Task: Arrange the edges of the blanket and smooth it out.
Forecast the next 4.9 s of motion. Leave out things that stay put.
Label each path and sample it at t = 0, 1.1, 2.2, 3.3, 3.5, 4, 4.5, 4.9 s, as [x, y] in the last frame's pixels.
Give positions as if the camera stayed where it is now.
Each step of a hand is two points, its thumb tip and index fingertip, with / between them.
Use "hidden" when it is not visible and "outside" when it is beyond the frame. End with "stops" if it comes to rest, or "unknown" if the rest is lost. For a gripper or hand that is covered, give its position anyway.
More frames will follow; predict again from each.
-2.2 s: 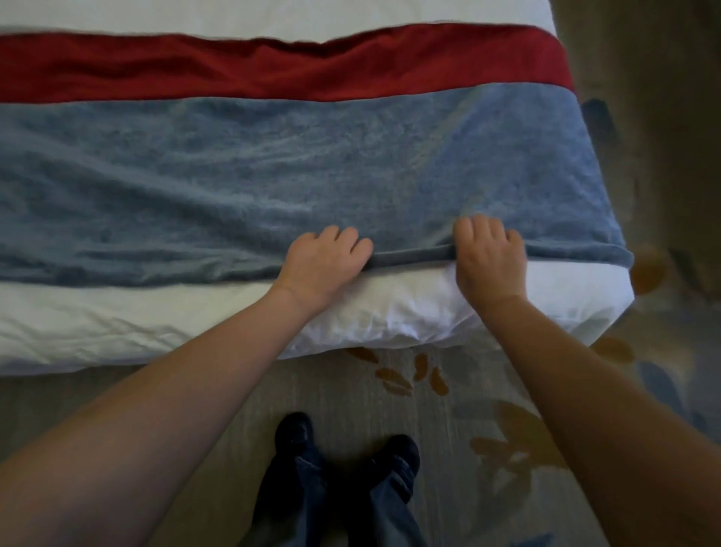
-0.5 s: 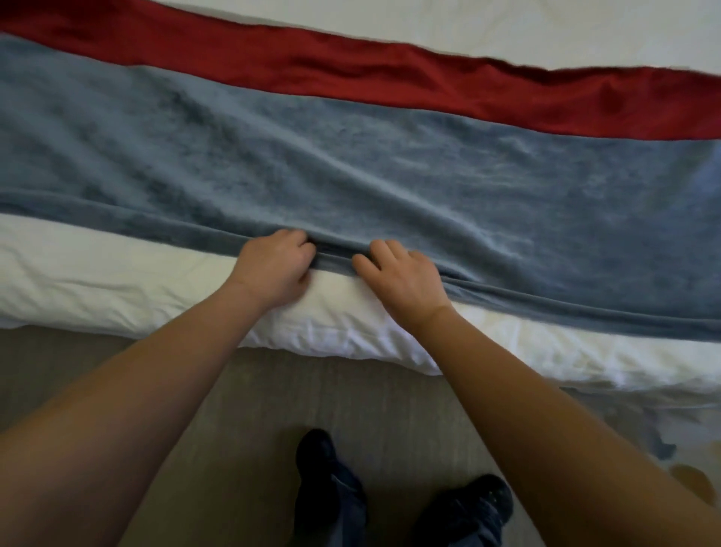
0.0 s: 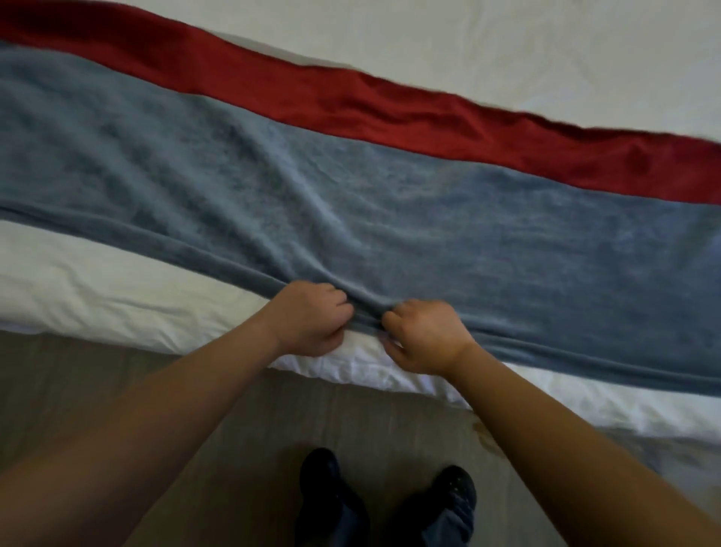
blue-gray blanket with red stripe: [360, 203] [475, 222] [510, 203] [373, 172] [369, 170] [348, 158] [300, 146] [274, 141]
left hand: [332, 326]/[327, 323] [487, 116]/[492, 104] [561, 94]/[556, 98] [325, 63]/[322, 61] [315, 64]/[318, 60] [305, 41]/[302, 41] [240, 24]/[240, 26] [250, 19]/[247, 9]
right hand: [391, 341]/[404, 338] [585, 137]/[575, 124] [644, 122]/[638, 120] [413, 81]/[410, 81] [412, 77]/[409, 79] [410, 64]/[406, 63] [327, 44]/[326, 48] [319, 37]/[327, 30]

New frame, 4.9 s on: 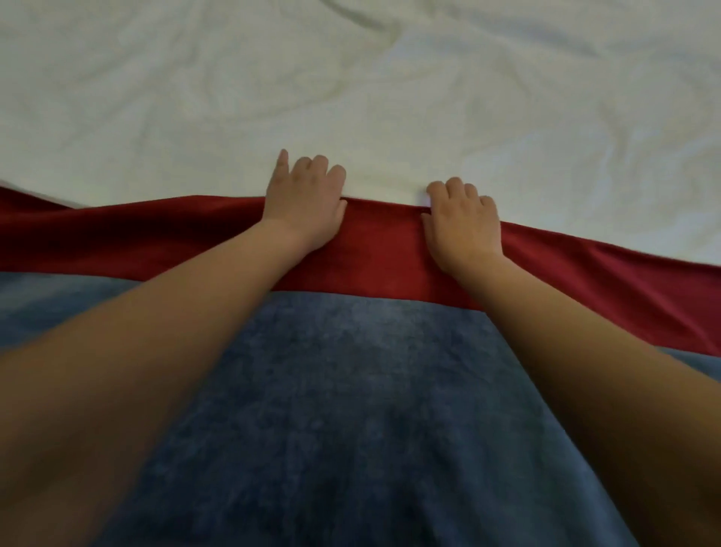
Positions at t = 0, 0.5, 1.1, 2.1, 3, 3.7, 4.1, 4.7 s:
blue-gray blanket with red stripe: [377, 355] [359, 393] [291, 417] [262, 410] [140, 377] [85, 368] [134, 373] [134, 373]
left hand: [338, 196]/[330, 177] [327, 321]/[313, 292] outside outside outside outside outside outside
right hand: [432, 212]/[439, 197] [391, 330]/[403, 291] outside outside outside outside outside outside

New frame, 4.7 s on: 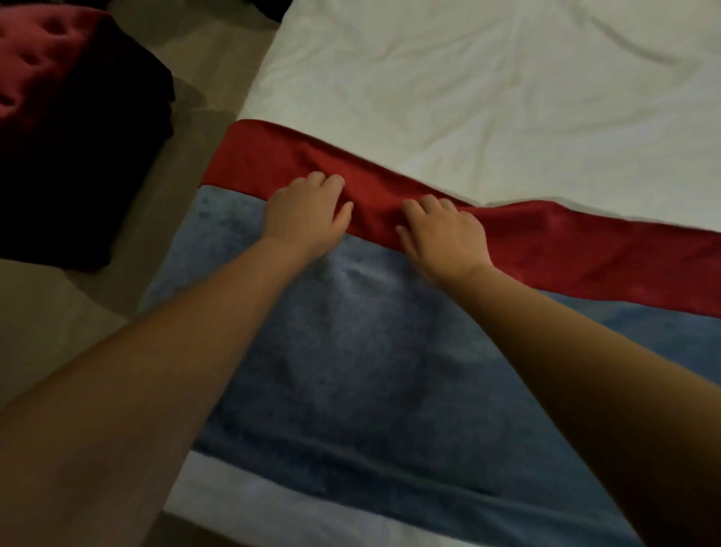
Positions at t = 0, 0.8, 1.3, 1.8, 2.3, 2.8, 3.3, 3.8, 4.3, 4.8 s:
blue-gray blanket with red stripe: [473, 338] [422, 298] [393, 292] [403, 295] [449, 323] [489, 316] [532, 333] [552, 340] [581, 342] [634, 356]
left hand: [347, 200]/[336, 186] [327, 115]/[331, 116] [273, 126]/[278, 121] [301, 123]/[306, 116] [455, 169]/[452, 162] [491, 156]/[490, 153] [593, 180]/[583, 181] [612, 193]/[603, 189] [714, 191]/[687, 177] outside
right hand: [400, 224]/[408, 208] [462, 148]/[464, 144] [399, 145]/[407, 143] [421, 149]/[428, 150] [561, 207]/[567, 201] [588, 188]/[595, 187] [697, 211]/[693, 215] outside outside outside

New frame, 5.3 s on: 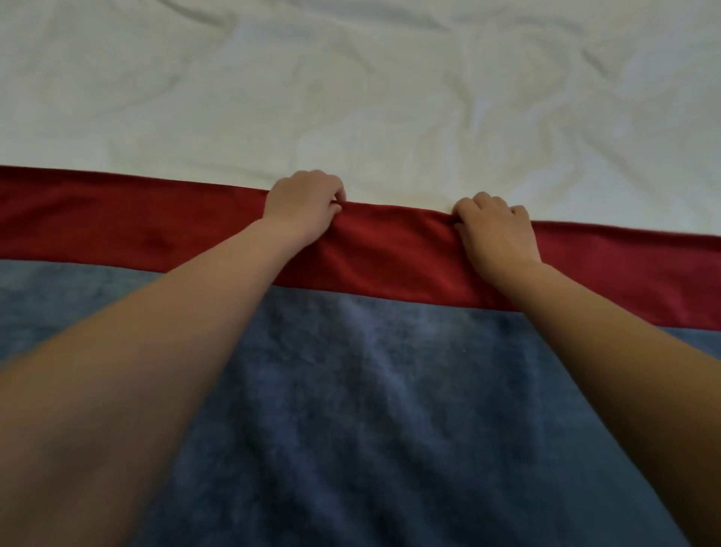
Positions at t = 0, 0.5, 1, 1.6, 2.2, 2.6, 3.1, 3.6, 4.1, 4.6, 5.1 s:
blue-gray blanket with red stripe: [360, 355] [378, 350] [417, 338] [535, 352] [624, 359] [667, 359] [691, 357] [607, 462] [607, 462] [607, 462] outside
left hand: [337, 201]/[340, 197] [347, 194]/[349, 192] [392, 196]/[394, 193] [566, 208]/[561, 205] [704, 223]/[694, 224] outside outside outside outside/[648, 344] outside outside
right hand: [462, 220]/[464, 214] [485, 204]/[495, 203] [543, 207]/[548, 206] [681, 217]/[671, 221] outside outside outside outside outside outside outside

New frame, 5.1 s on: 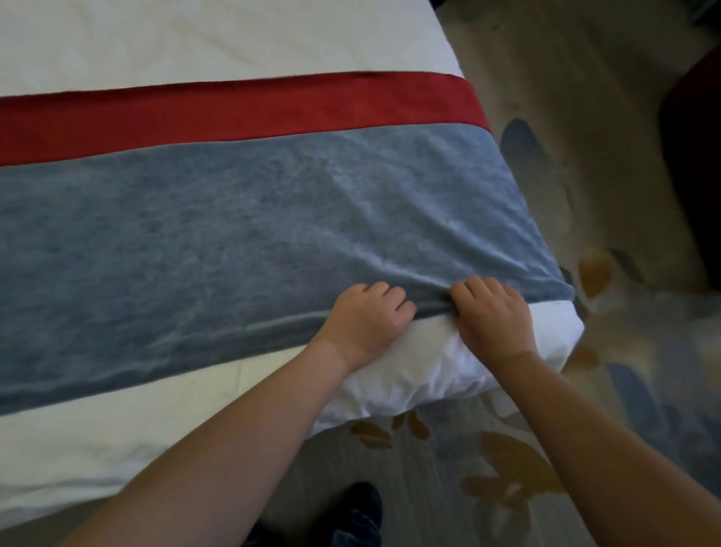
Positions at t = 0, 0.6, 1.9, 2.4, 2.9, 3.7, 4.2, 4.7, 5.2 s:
blue-gray blanket with red stripe: [265, 214] [344, 209] [351, 204] [350, 213] [352, 210] [208, 279] [208, 279] [208, 279] [116, 290]
left hand: [380, 318]/[387, 324] [467, 314]/[475, 321] [380, 84]/[385, 77] [372, 73]/[373, 75] [367, 67]/[368, 68] [346, 21]/[326, 24] [160, 14]/[145, 18] outside outside
right hand: [471, 312]/[465, 307] [555, 303]/[551, 298] [459, 88]/[447, 83] [448, 73]/[443, 73] [452, 71]/[442, 69] [414, 51]/[416, 42] [235, 34]/[246, 25] [29, 59]/[52, 50] outside

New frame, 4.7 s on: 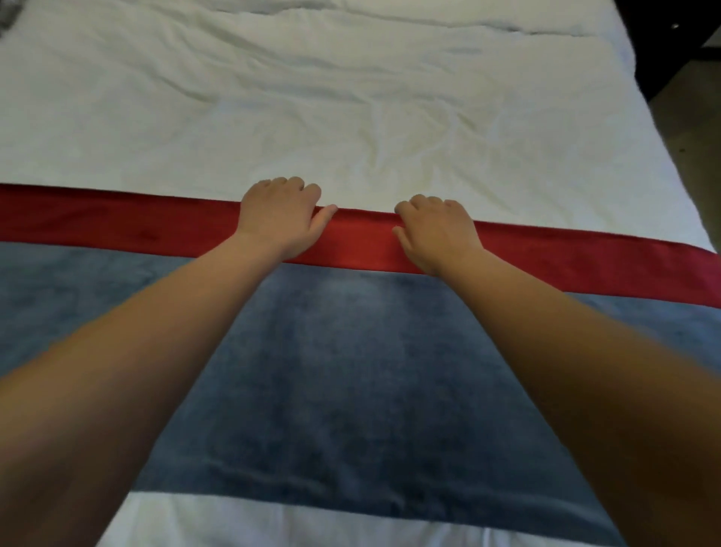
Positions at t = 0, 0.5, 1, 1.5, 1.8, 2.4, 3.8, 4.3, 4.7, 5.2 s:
blue-gray blanket with red stripe: [338, 338] [288, 338] [266, 330] [249, 320] [248, 319] [248, 319] [299, 319] [301, 329] [321, 325] [333, 323]
left hand: [333, 203]/[312, 193] [174, 201]/[181, 197] [151, 191]/[159, 191] [149, 178]/[148, 176] [189, 212]/[185, 204] [166, 426]/[165, 409] [230, 389]/[239, 364] [243, 310]/[246, 305] [259, 226]/[264, 212] [257, 199]/[261, 197]
right hand: [396, 222]/[403, 210] [295, 213]/[298, 206] [269, 199]/[268, 199] [270, 195]/[276, 192] [263, 218]/[273, 200] [270, 410]/[280, 391] [326, 423]/[343, 389] [321, 334]/[327, 321] [355, 234]/[355, 216] [371, 209]/[368, 208]

